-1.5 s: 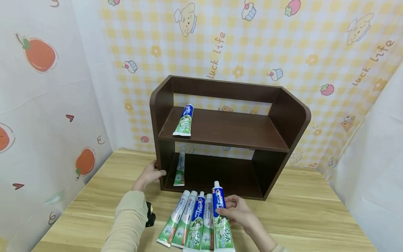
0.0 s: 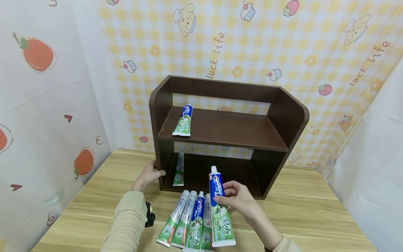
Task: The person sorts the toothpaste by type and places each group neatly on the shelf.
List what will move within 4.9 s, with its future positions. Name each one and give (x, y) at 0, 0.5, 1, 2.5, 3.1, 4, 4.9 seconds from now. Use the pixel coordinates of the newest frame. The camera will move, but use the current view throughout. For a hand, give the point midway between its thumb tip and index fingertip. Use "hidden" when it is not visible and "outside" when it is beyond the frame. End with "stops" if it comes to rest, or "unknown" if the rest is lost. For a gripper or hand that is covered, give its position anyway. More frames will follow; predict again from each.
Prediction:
blue and green toothpaste tube: (219, 207) (220, 203) (221, 197) (221, 162) (220, 141) (220, 121) (220, 124)
right hand: (216, 195) (217, 190) (218, 184) (219, 152) (220, 132) (220, 112) (220, 117)

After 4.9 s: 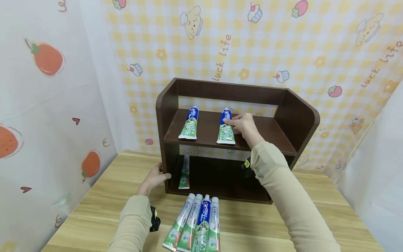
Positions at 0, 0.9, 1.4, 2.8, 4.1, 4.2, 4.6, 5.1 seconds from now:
right hand: (226, 119) (234, 122) (240, 137) (219, 205) (211, 222) (211, 221) (212, 220) (214, 212)

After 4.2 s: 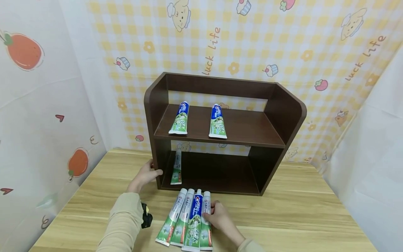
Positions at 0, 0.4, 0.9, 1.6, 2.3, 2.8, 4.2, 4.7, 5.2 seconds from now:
silver and green toothpaste tube: (207, 220) (206, 220) (209, 214) (206, 197) (204, 186) (201, 179) (197, 170) stops
right hand: (203, 215) (204, 214) (207, 206) (204, 190) (203, 180) (200, 174) (196, 167) (197, 167) (203, 175)

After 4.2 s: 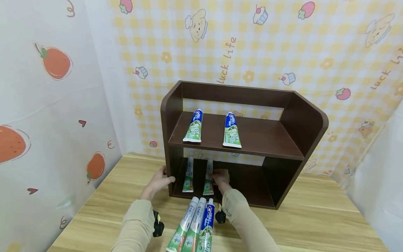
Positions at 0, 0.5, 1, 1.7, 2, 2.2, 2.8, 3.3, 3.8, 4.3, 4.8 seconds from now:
blue and green toothpaste tube: (207, 228) (207, 228) (207, 228) (207, 228) (207, 228) (207, 228) (207, 228) (207, 230) (207, 229) (215, 230) (228, 226)
right hand: (208, 174) (209, 175) (215, 183) (217, 199) (219, 207) (219, 212) (211, 221) (205, 225) (205, 226) (214, 226) (227, 219)

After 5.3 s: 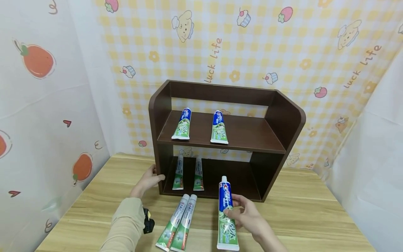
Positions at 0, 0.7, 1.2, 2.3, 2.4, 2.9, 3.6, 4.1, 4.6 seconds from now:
blue and green toothpaste tube: (227, 214) (237, 208) (247, 198) (261, 155) (262, 150) (260, 137) (256, 132) stops
right hand: (225, 206) (235, 199) (247, 188) (262, 146) (263, 142) (260, 130) (256, 126) (258, 128) (264, 124)

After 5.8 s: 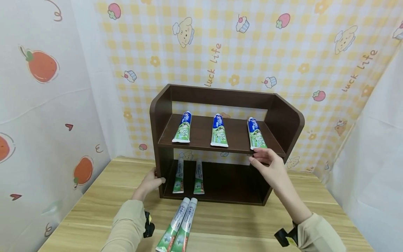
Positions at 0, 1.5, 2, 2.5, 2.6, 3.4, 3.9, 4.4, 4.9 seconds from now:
silver and green toothpaste tube: (186, 227) (186, 227) (186, 227) (186, 226) (186, 227) (185, 226) (193, 227) (202, 219) (214, 208)
right hand: (251, 155) (205, 197) (196, 210) (188, 216) (187, 216) (185, 217) (192, 219) (202, 211) (213, 202)

